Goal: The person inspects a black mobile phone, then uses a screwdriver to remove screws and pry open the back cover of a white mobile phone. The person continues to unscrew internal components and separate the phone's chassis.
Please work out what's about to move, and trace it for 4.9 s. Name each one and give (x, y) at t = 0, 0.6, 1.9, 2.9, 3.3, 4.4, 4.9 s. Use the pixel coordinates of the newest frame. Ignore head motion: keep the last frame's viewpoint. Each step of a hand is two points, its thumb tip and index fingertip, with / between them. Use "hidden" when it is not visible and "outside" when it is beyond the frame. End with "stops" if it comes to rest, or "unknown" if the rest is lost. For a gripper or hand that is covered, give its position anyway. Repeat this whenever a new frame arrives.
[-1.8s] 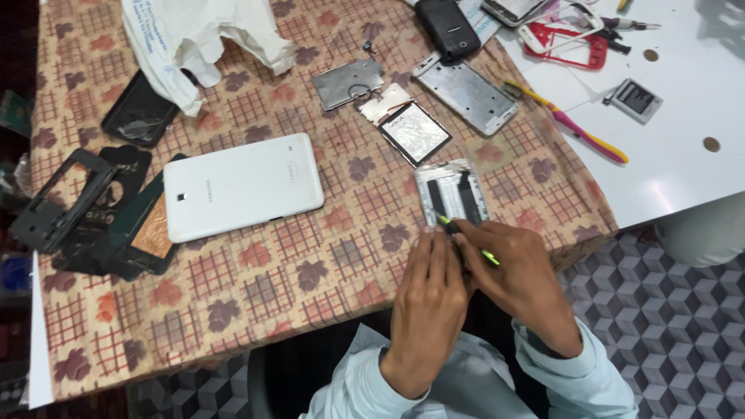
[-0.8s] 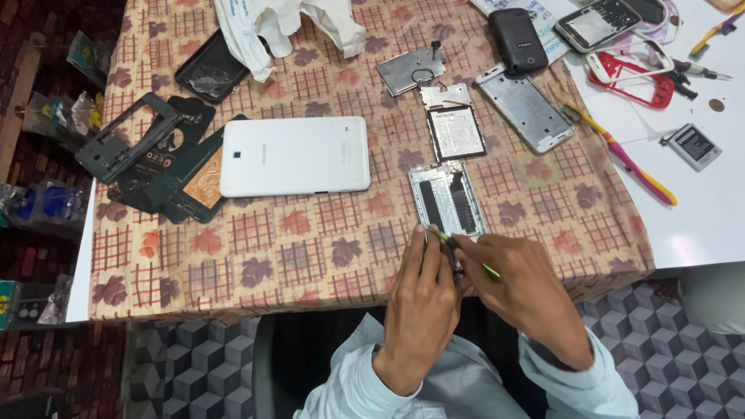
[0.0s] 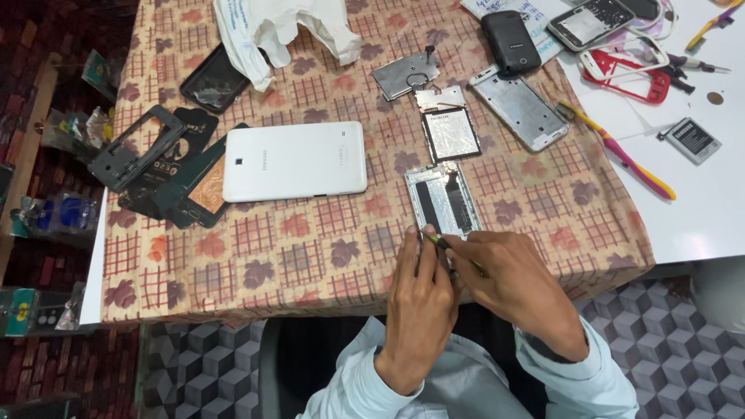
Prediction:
black and green screwdriver: (458, 253) (489, 268) (480, 303) (515, 244) (517, 242) (510, 244) (508, 245)
left hand: (455, 275)/(438, 245) (439, 297)/(422, 267) (420, 290)/(420, 278) (430, 381)/(471, 365) (399, 402)/(399, 393) outside outside
right hand: (458, 258)/(446, 237) (482, 272)/(476, 244) (479, 315)/(477, 285) (507, 248)/(510, 229) (506, 246)/(508, 226) (501, 248)/(503, 229) (500, 248)/(502, 228)

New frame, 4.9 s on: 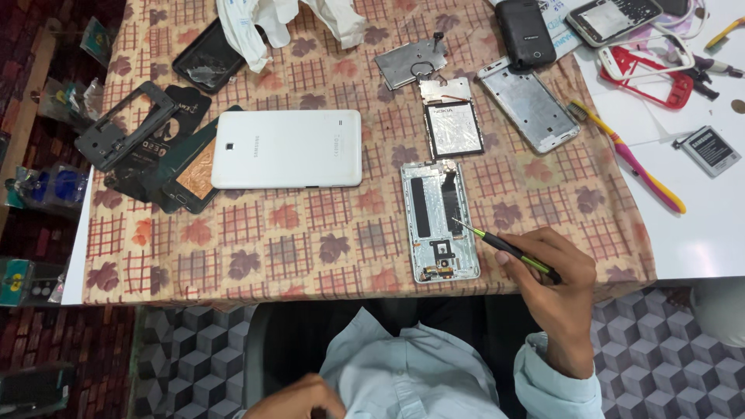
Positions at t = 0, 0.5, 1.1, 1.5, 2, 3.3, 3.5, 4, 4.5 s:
black and green screwdriver: (509, 250) (512, 252) (511, 267) (512, 270) (501, 270) (509, 270) (512, 267) (516, 262) (558, 250)
left hand: outside/(335, 418) (404, 353)/(402, 337) (421, 289)/(411, 242) (421, 287)/(416, 243) (421, 285)/(415, 242) (412, 282)/(415, 241) stops
right hand: (500, 253)/(504, 233) (508, 259)/(510, 239) (509, 269)/(506, 260) (502, 276)/(514, 259) (497, 279)/(503, 262) (512, 269)/(510, 259) (515, 267)/(514, 255) (519, 260)/(513, 253) (564, 243)/(558, 242)

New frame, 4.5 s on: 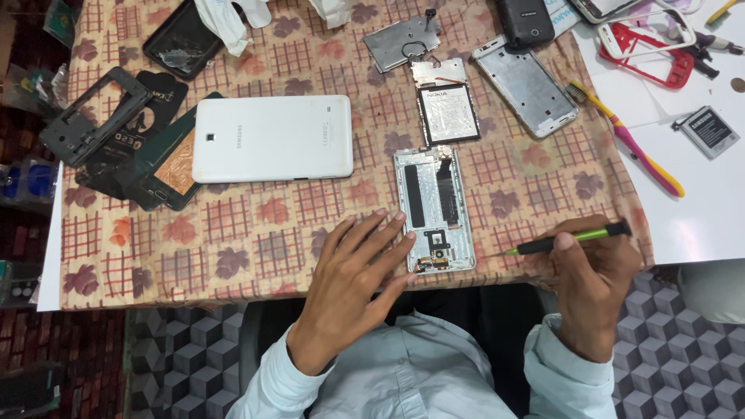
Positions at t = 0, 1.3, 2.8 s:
black and green screwdriver: (556, 241) (530, 277) (509, 263)
opened white phone chassis: (434, 211) (426, 226) (429, 227)
left hand: (408, 277)/(410, 235) (475, 290)/(450, 235) (472, 286)/(454, 235)
right hand: (563, 234)/(557, 233) (517, 262)/(521, 248) (503, 255)/(501, 237)

